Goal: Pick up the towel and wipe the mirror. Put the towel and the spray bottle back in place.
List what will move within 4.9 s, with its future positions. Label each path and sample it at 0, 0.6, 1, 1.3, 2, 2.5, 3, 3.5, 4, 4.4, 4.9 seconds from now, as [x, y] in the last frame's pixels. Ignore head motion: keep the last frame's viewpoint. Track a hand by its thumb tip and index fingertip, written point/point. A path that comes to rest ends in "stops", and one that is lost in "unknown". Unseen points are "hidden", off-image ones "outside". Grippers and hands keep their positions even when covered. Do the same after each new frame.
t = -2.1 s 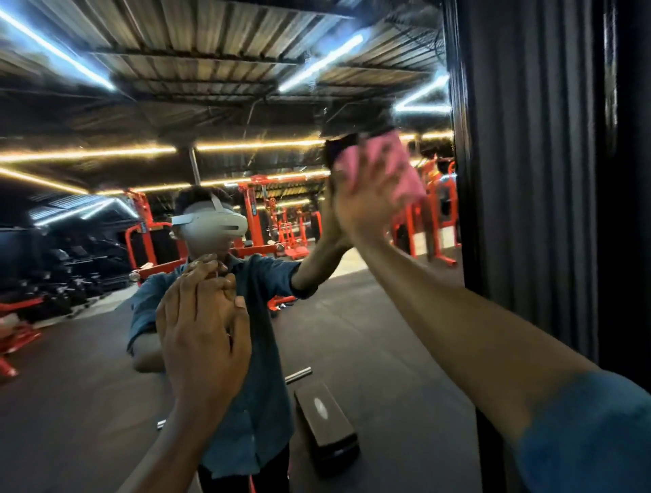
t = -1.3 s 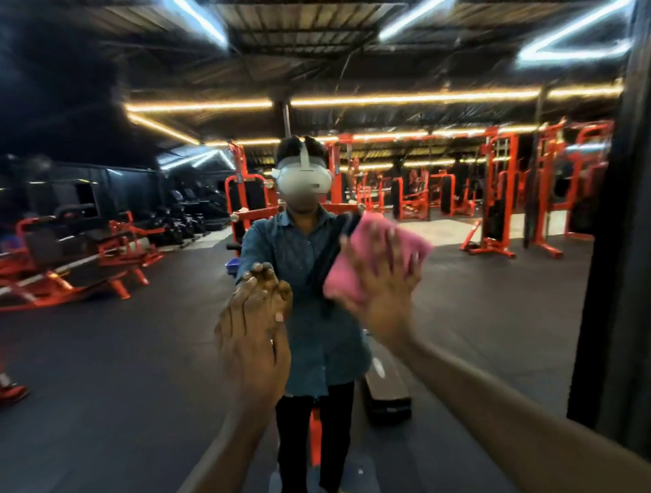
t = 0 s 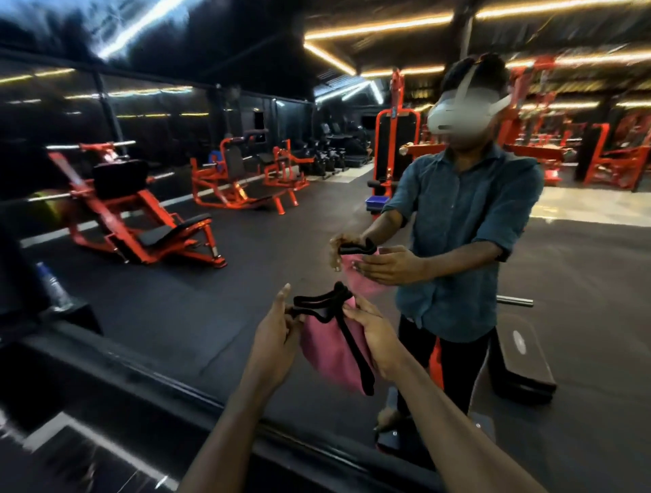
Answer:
pink towel with black trim: [334, 341] [137, 492] outside outside outside outside [13, 327] [48, 331] [33, 321] [38, 322] [38, 322]
left hand: [297, 319]/[289, 286] outside/[71, 472] outside outside outside outside outside/[1, 313] [17, 330]/[36, 318] [6, 314]/[22, 307] outside outside
right hand: [343, 311]/[331, 299] [147, 462]/[150, 437] [8, 456]/outside outside outside outside [19, 319]/[22, 314] [31, 336]/[43, 327] [25, 321]/[35, 318] outside outside

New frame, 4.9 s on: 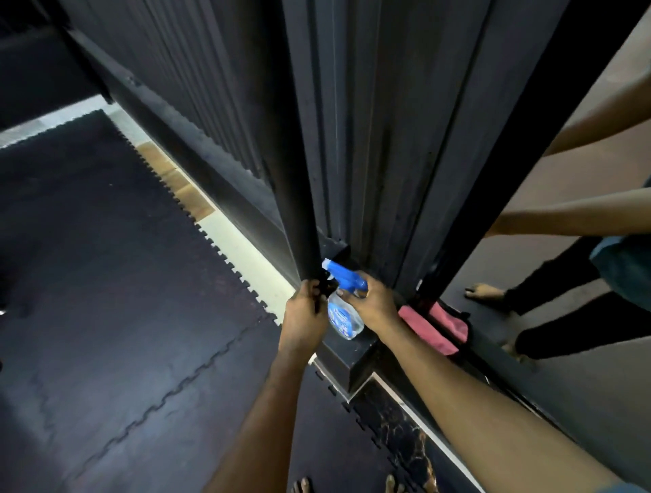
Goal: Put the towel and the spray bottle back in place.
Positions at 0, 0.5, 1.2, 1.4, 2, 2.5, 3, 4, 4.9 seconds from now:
clear spray bottle with blue trigger: [345, 303] [355, 325] [349, 388] [348, 389] [352, 386] [352, 386] [329, 334] [275, 353] outside
left hand: [317, 302]/[322, 290] [307, 273]/[319, 266] [304, 285]/[309, 297] [307, 287]/[306, 305] [310, 299]/[305, 325] [310, 295]/[306, 326] [312, 385]/[323, 329] [275, 403]/[264, 342] outside
right hand: [336, 292]/[344, 280] [353, 274]/[361, 269] [322, 323]/[314, 302] [319, 328]/[312, 306] [322, 337]/[315, 326] [322, 340]/[309, 336] [305, 278]/[300, 283] [224, 317]/[227, 297] unknown

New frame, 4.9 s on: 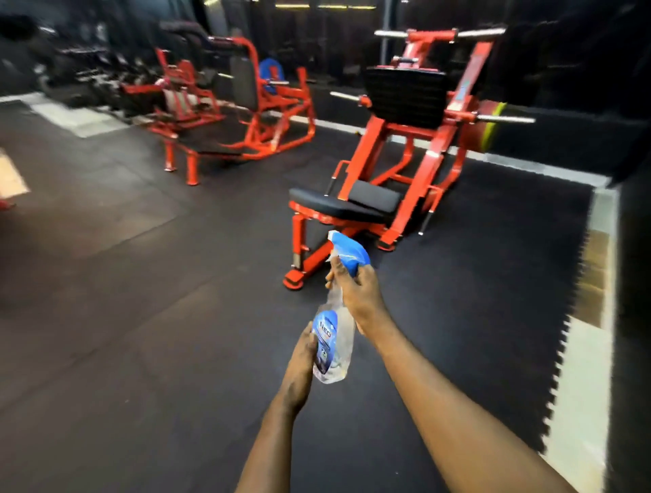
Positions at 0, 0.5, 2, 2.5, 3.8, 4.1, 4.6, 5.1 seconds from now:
clear spray bottle with blue trigger: [336, 315] [183, 299] outside outside outside outside outside outside
left hand: [322, 330]/[331, 327] [166, 316]/[190, 322] outside outside outside outside outside outside
right hand: [330, 254]/[330, 278] [147, 252]/[152, 258] outside outside outside outside outside outside

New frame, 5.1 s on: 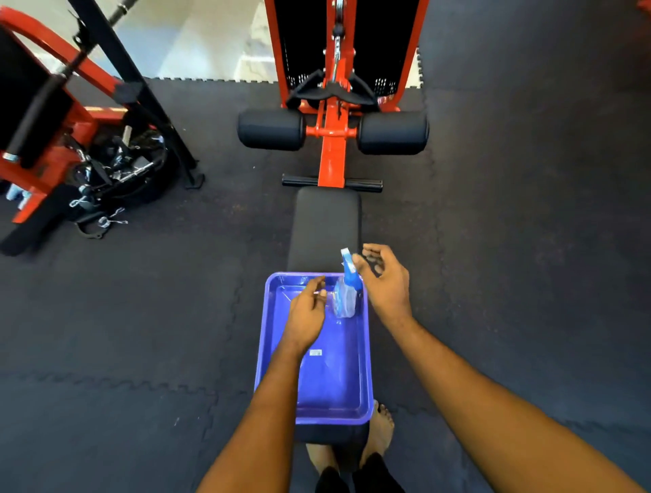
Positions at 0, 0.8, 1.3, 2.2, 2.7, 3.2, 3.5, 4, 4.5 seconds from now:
left hand: [322, 292]/[322, 278] [563, 417]/[586, 403] unknown
right hand: [352, 258]/[362, 252] outside unknown

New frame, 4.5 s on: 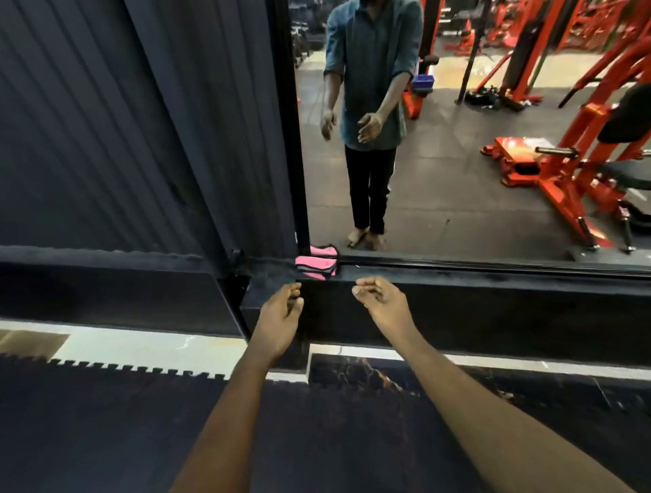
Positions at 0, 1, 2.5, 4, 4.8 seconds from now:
pink towel with black trim: [315, 266] [317, 263] [611, 433] hidden hidden
left hand: [296, 302]/[297, 291] [295, 266]/[304, 258] [601, 376]/[619, 379] unknown
right hand: [353, 294]/[356, 289] [325, 271]/[325, 261] outside unknown

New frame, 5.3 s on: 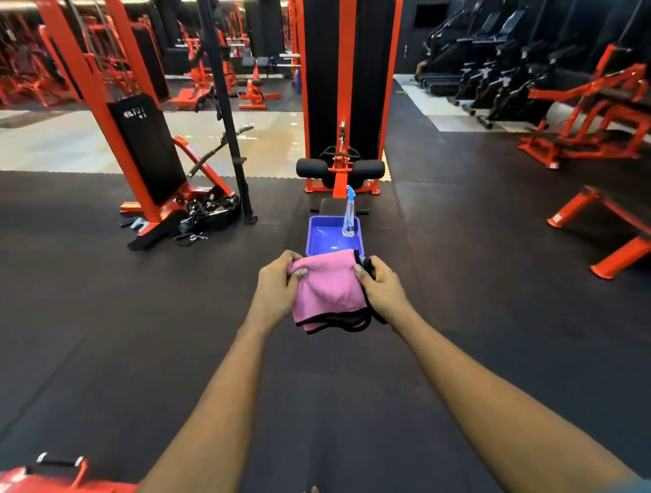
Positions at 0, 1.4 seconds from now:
pink towel with black trim: [331, 291] [328, 222]
left hand: [298, 271]/[302, 269] [315, 217]/[316, 217]
right hand: [356, 267]/[358, 273] [338, 221]/[344, 221]

